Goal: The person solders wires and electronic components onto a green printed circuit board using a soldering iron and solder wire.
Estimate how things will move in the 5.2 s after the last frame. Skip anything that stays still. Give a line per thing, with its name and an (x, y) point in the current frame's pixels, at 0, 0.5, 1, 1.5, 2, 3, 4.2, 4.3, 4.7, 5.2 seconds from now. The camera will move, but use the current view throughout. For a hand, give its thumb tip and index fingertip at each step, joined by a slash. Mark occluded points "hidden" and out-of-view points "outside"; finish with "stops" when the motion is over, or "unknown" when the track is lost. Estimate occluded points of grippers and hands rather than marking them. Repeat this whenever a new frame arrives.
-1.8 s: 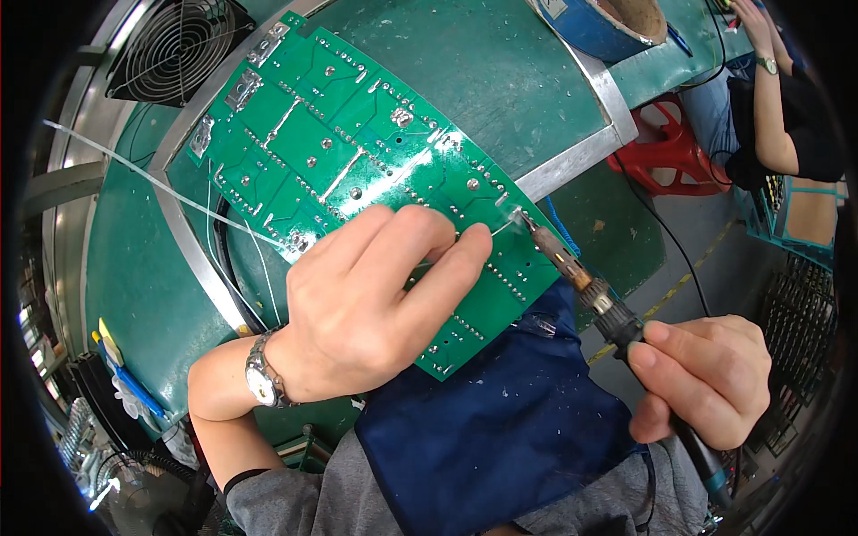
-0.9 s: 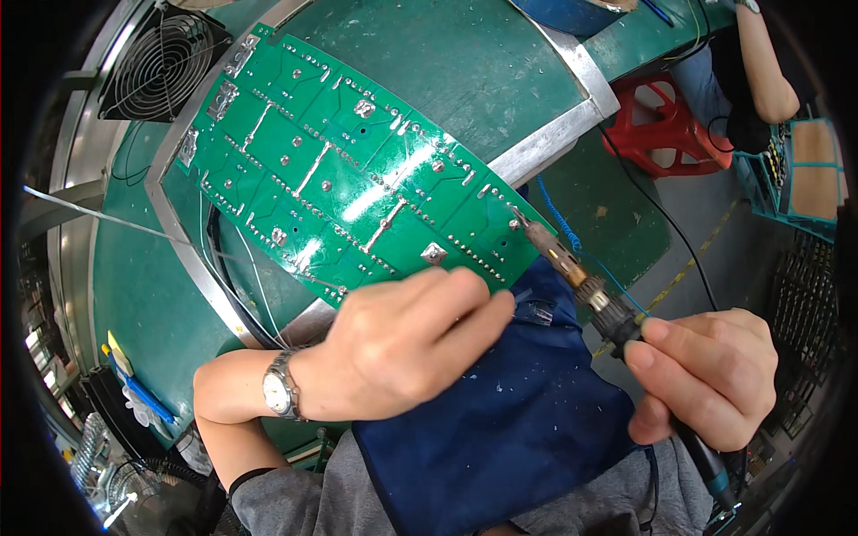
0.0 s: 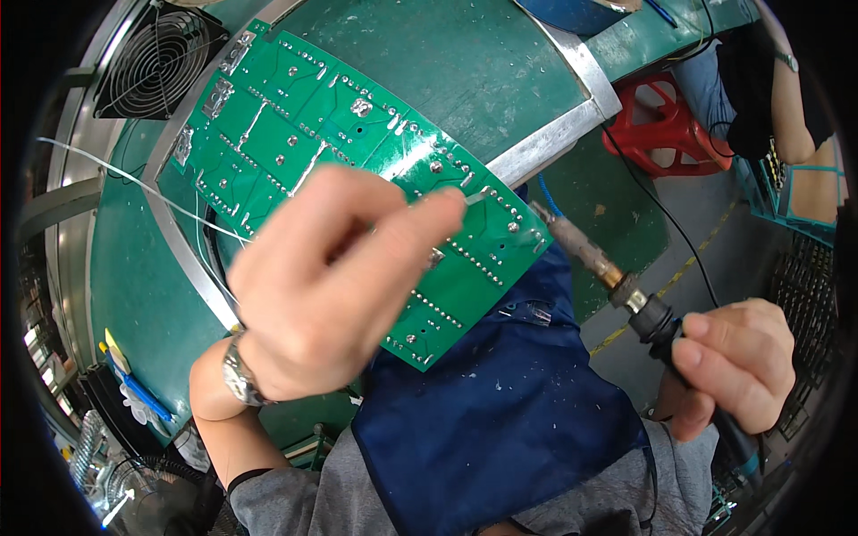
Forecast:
left hand: (404, 231)/(445, 198) (248, 107)/(238, 95) (263, 97)/(261, 70) (270, 107)/(264, 82) (288, 107)/(283, 83) (297, 128)/(290, 102) (333, 157)/(332, 123) (333, 155)/(335, 120) (330, 167)/(333, 128) (358, 184)/(364, 143)
right hand: (676, 402)/(681, 348) (514, 61)/(486, 12) (405, 34)/(371, 2) (448, 28)/(448, 0) (442, 61)/(428, 26) (526, 100)/(526, 61) (546, 183)/(542, 128) (535, 187)/(528, 128) (570, 195)/(564, 139) (565, 242)/(563, 183)

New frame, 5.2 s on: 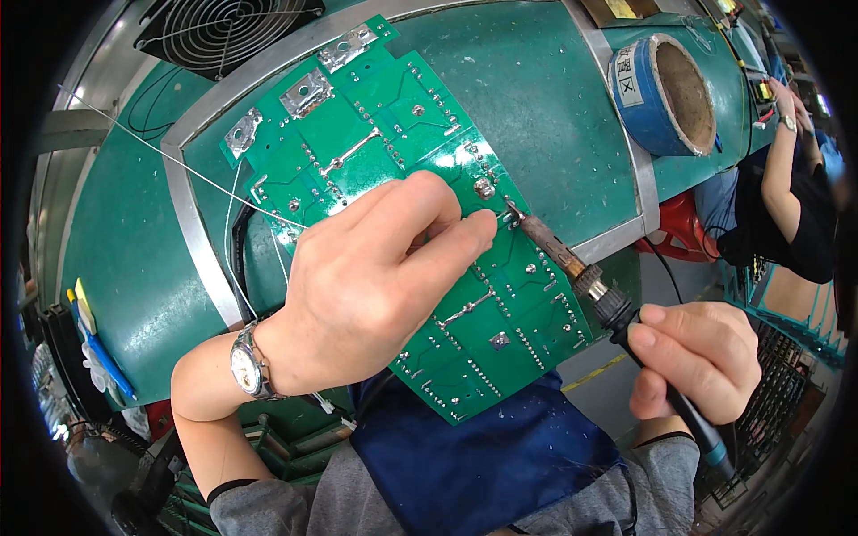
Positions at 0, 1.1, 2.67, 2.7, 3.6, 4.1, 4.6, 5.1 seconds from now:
left hand: (452, 248)/(483, 220) (456, 272)/(504, 247) (497, 361)/(540, 349) (494, 349)/(534, 337) (484, 302)/(525, 286) (479, 316)/(526, 305) (493, 322)/(540, 311) (489, 329)/(532, 317)
right hand: (634, 367)/(645, 328) (629, 391)/(642, 359) (642, 435)/(655, 399) (640, 435)/(653, 401) (623, 425)/(630, 405) (637, 452)/(647, 421) (629, 446)/(637, 418) (621, 440)/(627, 422)

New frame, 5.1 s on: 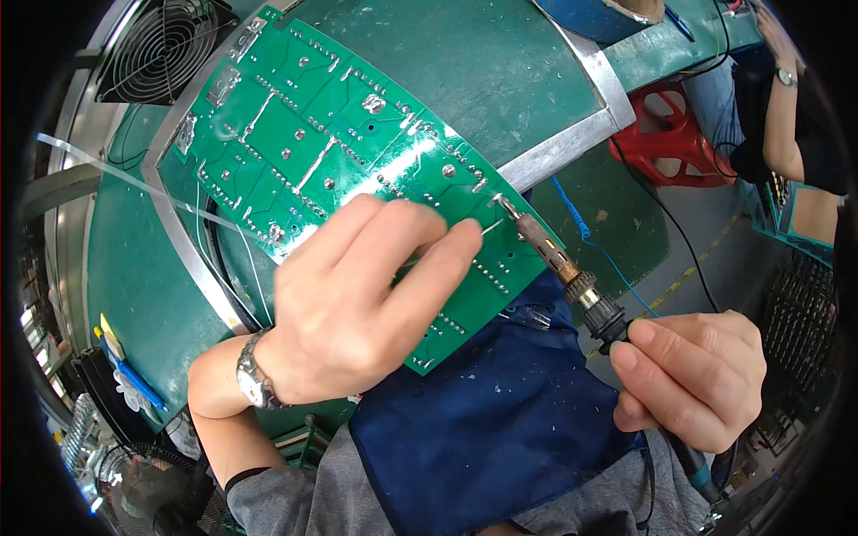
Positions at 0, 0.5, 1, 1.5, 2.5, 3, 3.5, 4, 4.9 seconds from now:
left hand: (434, 258)/(471, 231) (461, 280)/(488, 259) (469, 260)/(501, 237) (472, 290)/(508, 266) (393, 253)/(414, 226) (449, 298)/(489, 272) (467, 291)/(513, 265) (424, 275)/(459, 243) (196, 168)/(190, 148)
right hand: (622, 382)/(627, 356) (640, 414)/(651, 369) (632, 395)/(640, 366) (653, 419)/(661, 379) (738, 344)/(738, 299) (762, 181)/(765, 147) (667, 407)/(676, 356) (694, 406)/(706, 349) (770, 101)/(742, 59)

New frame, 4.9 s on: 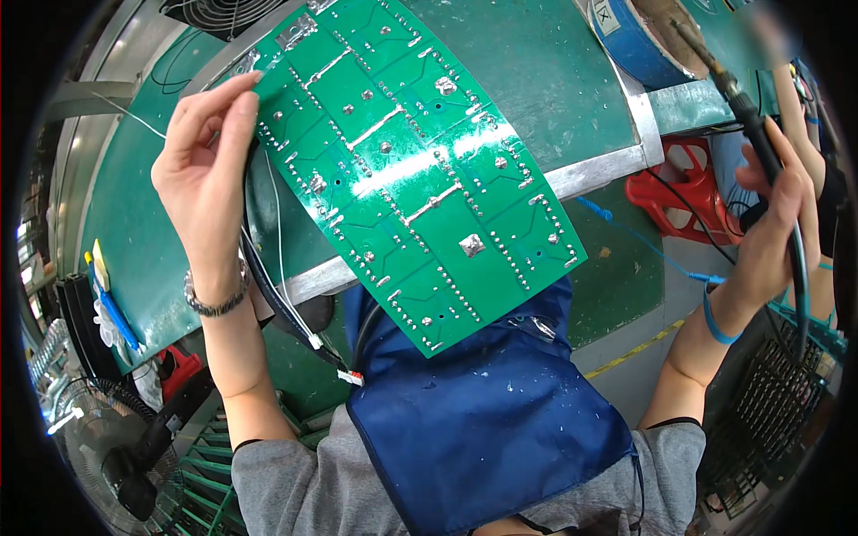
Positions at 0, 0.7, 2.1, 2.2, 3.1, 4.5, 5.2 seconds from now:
left hand: (251, 101)/(251, 80) (410, 230)/(427, 201) (445, 234)/(471, 201) (442, 231)/(472, 201) (456, 296)/(481, 270) (365, 201)/(369, 165) (262, 124)/(259, 102)
right hand: (784, 164)/(767, 126) (697, 167)/(665, 150) (741, 116)/(736, 90) (742, 119)/(738, 93) (743, 261)/(712, 232) (741, 90)/(730, 76) (766, 112)/(734, 82)

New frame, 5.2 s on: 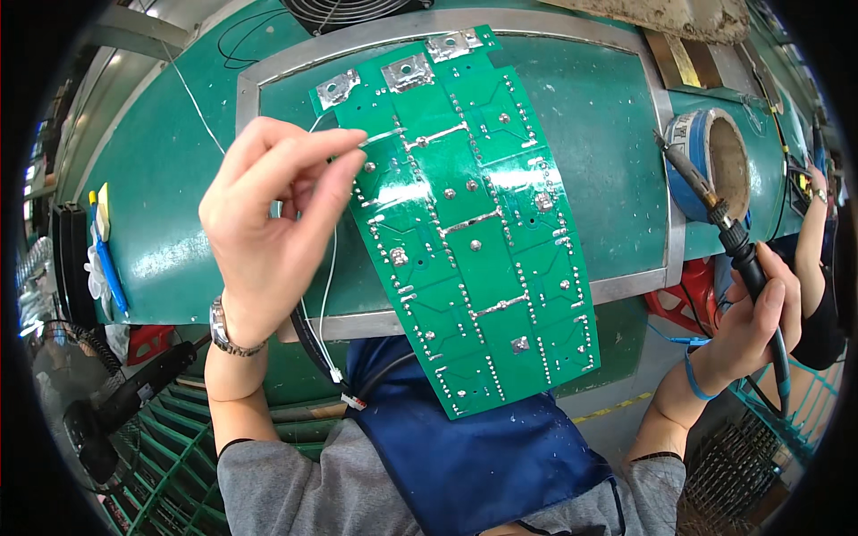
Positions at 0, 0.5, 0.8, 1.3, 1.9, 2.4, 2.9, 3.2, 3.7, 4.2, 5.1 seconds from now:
left hand: (349, 162)/(356, 141) (298, 141)/(296, 119) (313, 153)/(311, 131) (324, 149)/(318, 128) (330, 140)/(327, 111) (317, 129)/(317, 97) (321, 111)/(315, 75) (337, 181)/(336, 159) (427, 396)/(439, 386) (433, 397)/(447, 391) (415, 372)/(424, 362)
right hand: (777, 281)/(762, 241) (769, 270)/(753, 232) (780, 280)/(771, 250) (770, 265)/(767, 249) (778, 311)/(775, 286) (759, 347)/(757, 303) (571, 382)/(624, 335) (565, 372)/(614, 334) (670, 444)/(688, 372) (654, 418)/(647, 383) (756, 368)/(745, 336)

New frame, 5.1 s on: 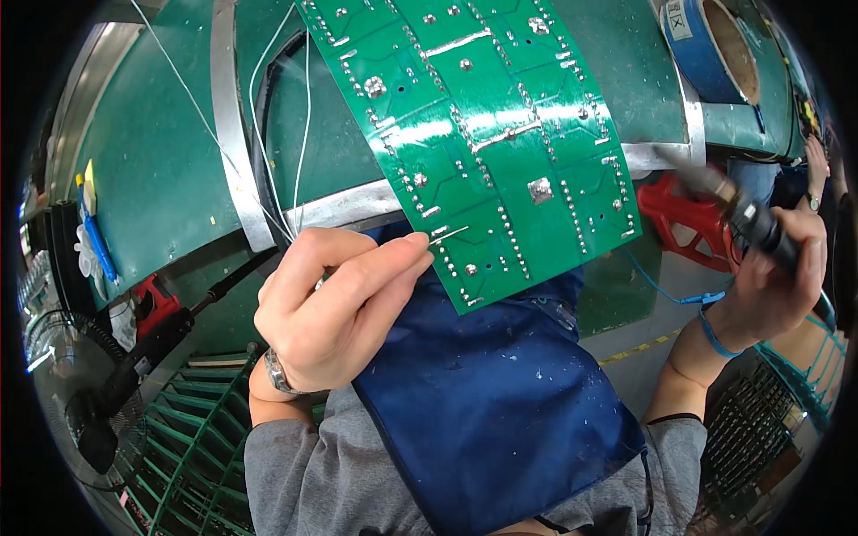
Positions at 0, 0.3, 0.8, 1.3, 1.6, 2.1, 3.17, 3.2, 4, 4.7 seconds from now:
green circuit board with cables: (466, 64) (466, 64) (466, 64) (466, 64) (477, 62) (456, 51) (472, 61) (467, 56) (460, 92) (450, 95)
left hand: (406, 266)/(412, 237) (386, 214)/(379, 188) (290, 128)/(279, 109) outside outside (269, 12)/(274, 11) (256, 33)/(258, 20) (256, 33)/(258, 20) (240, 40)/(248, 27) (238, 41)/(245, 31)
right hand: (807, 253)/(788, 216) (784, 167)/(787, 151) (792, 175)/(791, 155) (660, 281)/(693, 198) (594, 268)/(659, 200) (656, 172)/(722, 101) (755, 150)/(763, 124) (757, 148)/(765, 124) (783, 175)/(783, 153) (779, 183)/(782, 156)

